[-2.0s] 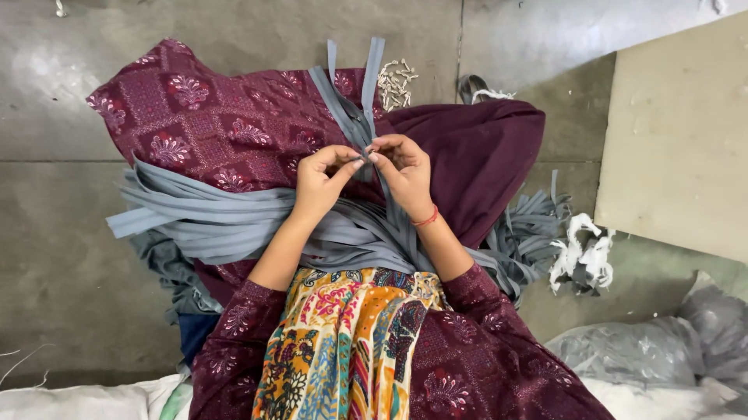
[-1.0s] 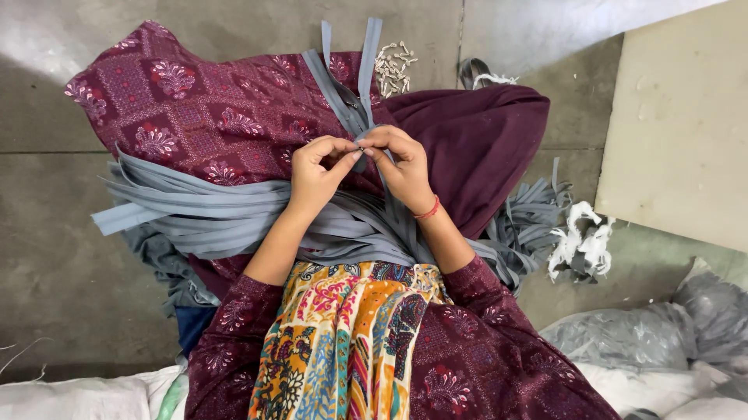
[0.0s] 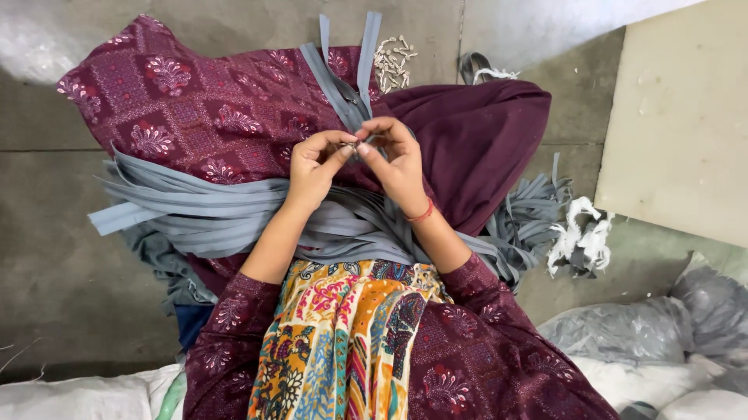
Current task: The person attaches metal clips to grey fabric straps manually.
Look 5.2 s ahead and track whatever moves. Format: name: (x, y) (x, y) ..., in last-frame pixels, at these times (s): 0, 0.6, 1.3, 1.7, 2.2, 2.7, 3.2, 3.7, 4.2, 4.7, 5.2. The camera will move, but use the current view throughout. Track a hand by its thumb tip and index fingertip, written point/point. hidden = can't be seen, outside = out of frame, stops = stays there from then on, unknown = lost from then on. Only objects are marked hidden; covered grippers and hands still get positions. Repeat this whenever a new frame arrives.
grey zipper strap: (365, 142) (387, 129) (391, 128) (391, 124) (393, 123) (369, 161) (388, 130) (382, 141) (364, 155) (345, 144) (371, 131)
metal zipper slider: (353, 145) (349, 143) (351, 143) (352, 146) (353, 146) (357, 158) (358, 159) (355, 159) (385, 165) (380, 162) (334, 115)
left hand: (352, 149)/(353, 141) (347, 145)/(348, 137) (350, 146)/(350, 138) (350, 147)/(350, 140) (352, 147)/(349, 142) (353, 156)/(348, 149) (354, 154)/(351, 151) (349, 153)/(348, 154) (273, 110)/(281, 112) (315, 126)/(308, 131) (291, 132)/(273, 103)
right hand: (361, 147)/(364, 128) (358, 152)/(362, 152) (359, 149)/(363, 150) (360, 149)/(363, 150) (359, 150)/(364, 150) (364, 151)/(370, 142) (349, 170)/(367, 161) (368, 155)/(371, 178) (393, 168)/(398, 190) (387, 166)/(389, 185) (337, 187)/(340, 175)

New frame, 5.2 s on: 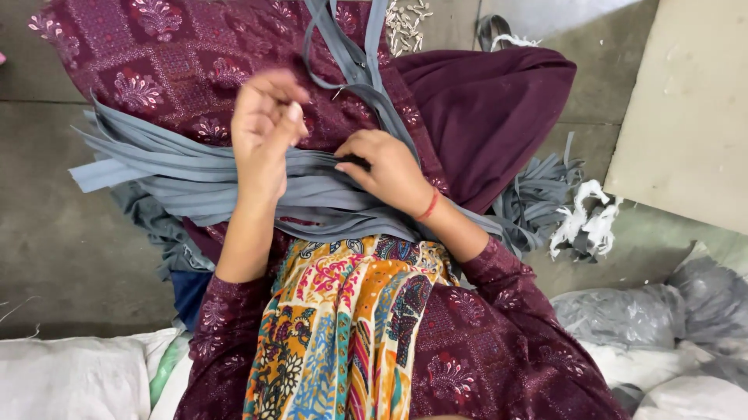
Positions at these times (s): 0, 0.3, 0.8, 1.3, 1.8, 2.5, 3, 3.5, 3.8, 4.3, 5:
grey zipper strap: (316, 157) (316, 162) (273, 138) (344, 131) (371, 107) (351, 96) (369, 109) (371, 115) (365, 115) (372, 128) (377, 144)
left hand: (292, 106)/(273, 72) (281, 158)/(293, 162) (331, 209)/(334, 219) (292, 87)/(315, 87) (327, 93)/(333, 88) (336, 111)/(342, 114) (351, 118)/(354, 115) (364, 127)/(358, 120) (368, 126)/(360, 118) (371, 134)/(369, 122) (366, 131)/(365, 123)
right hand: (340, 168)/(344, 155) (313, 175)/(312, 158) (341, 150)/(344, 145) (368, 160)/(367, 155) (378, 148)/(377, 140) (354, 121)/(357, 116) (401, 48)/(406, 41) (408, 61)/(413, 56) (419, 56)/(419, 52) (386, 124)/(384, 117) (377, 127)/(373, 119)

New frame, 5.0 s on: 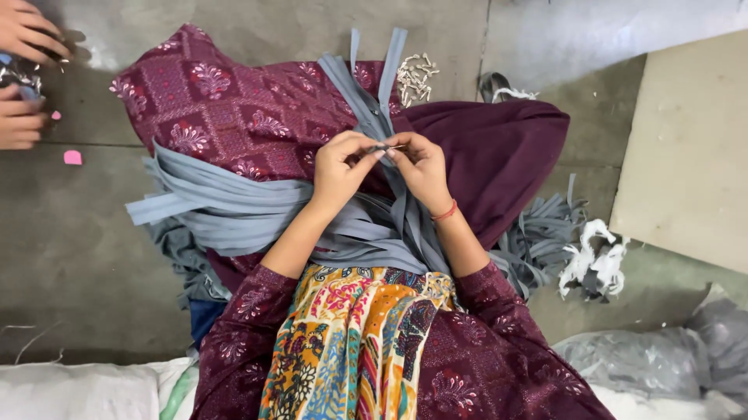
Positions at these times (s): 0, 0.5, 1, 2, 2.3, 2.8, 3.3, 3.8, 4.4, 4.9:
grey zipper strap: (389, 167) (396, 177) (390, 171) (387, 172) (385, 170) (381, 151) (381, 152) (387, 147) (391, 149) (392, 151)
metal zipper slider: (389, 148) (396, 148) (384, 148) (381, 147) (378, 146) (371, 148) (369, 145) (372, 149) (373, 153) (376, 154)
left hand: (379, 154)/(379, 148) (388, 172)/(386, 165) (377, 152)/(374, 148) (378, 154)/(375, 144) (376, 154)/(372, 150) (370, 151)/(369, 145) (369, 149)/(369, 142) (370, 150)/(370, 143) (374, 152)/(372, 147) (371, 154)/(372, 149)

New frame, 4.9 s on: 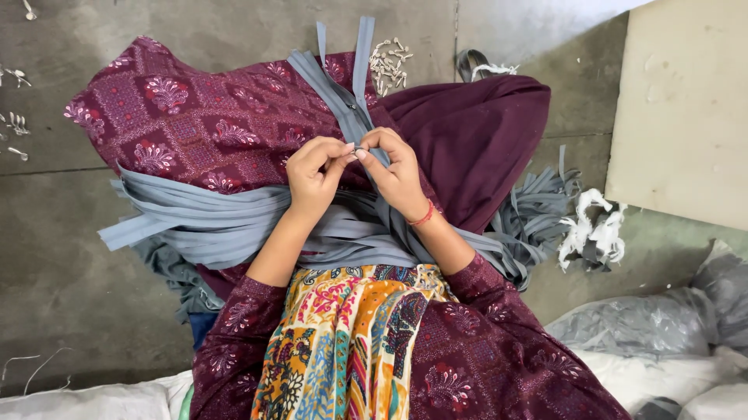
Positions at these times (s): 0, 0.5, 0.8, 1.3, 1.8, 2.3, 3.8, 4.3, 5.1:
grey zipper strap: (369, 147) (366, 162) (373, 179) (358, 162) (344, 119) (369, 141) hidden hidden hidden
metal zipper slider: (353, 152) (358, 161) (364, 173) (358, 166) (377, 144) hidden hidden hidden hidden
grey zipper strap: hidden hidden hidden hidden hidden (329, 190) (354, 145) (354, 136) (345, 130)
left hand: (349, 152)/(348, 147) (356, 161)/(353, 145) (358, 168)/(359, 163) (352, 164)/(352, 164) (252, 115)/(224, 86) (318, 171)/(315, 161) (355, 167)/(363, 161) (344, 149)/(343, 131) (337, 142)/(338, 148)
right hand: (359, 153)/(366, 153) (366, 157)/(374, 145) (366, 167)/(379, 160) (359, 164)/(358, 179) (381, 157)/(382, 160) (338, 203)/(345, 194) (369, 144)/(362, 128) (356, 144)/(360, 138) (354, 149)/(362, 151)

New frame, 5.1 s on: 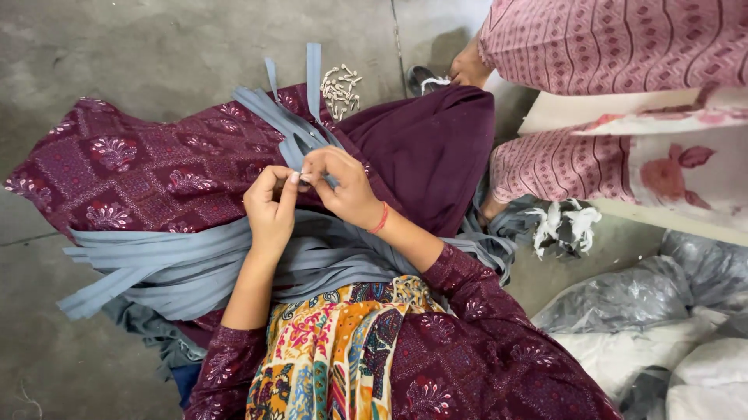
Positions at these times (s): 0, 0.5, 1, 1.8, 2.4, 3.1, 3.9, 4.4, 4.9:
grey zipper strap: (299, 161) (296, 161) (295, 156) (305, 168) (330, 175) (332, 183) (312, 168) (319, 171) (311, 157)
metal zipper slider: hidden hidden hidden hidden (328, 162) (341, 185) (323, 171) (325, 166) (319, 171)
left hand: (294, 172)/(297, 178) (292, 173)/(295, 181) (286, 171)/(292, 175) (311, 184)/(299, 179) (330, 181)/(326, 176) (334, 192)/(332, 183) (317, 187)/(309, 186) (320, 185)/(314, 181) (315, 179)/(313, 177)
right hand: (310, 177)/(317, 178) (306, 181)/(316, 185) (305, 186)/(313, 190) (350, 115)/(348, 117) (340, 162)/(336, 153) (335, 189)/(324, 178) (329, 171)/(327, 165) (330, 167)/(328, 160) (327, 174)/(321, 165)

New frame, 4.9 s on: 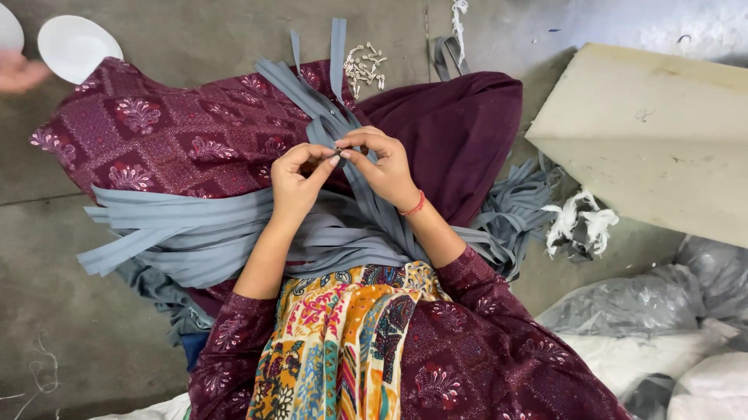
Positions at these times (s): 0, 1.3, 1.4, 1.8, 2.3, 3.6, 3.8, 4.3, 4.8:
grey zipper strap: (331, 135) (331, 133) (336, 144) (337, 149) stops
right hand: (345, 154)/(341, 145) (338, 149)/(335, 134) (337, 152)/(336, 136) (342, 155)/(343, 153) (338, 162)/(343, 162) (337, 162)/(342, 161) (337, 160)/(342, 159) (340, 158)/(345, 158) (344, 161)/(351, 149)

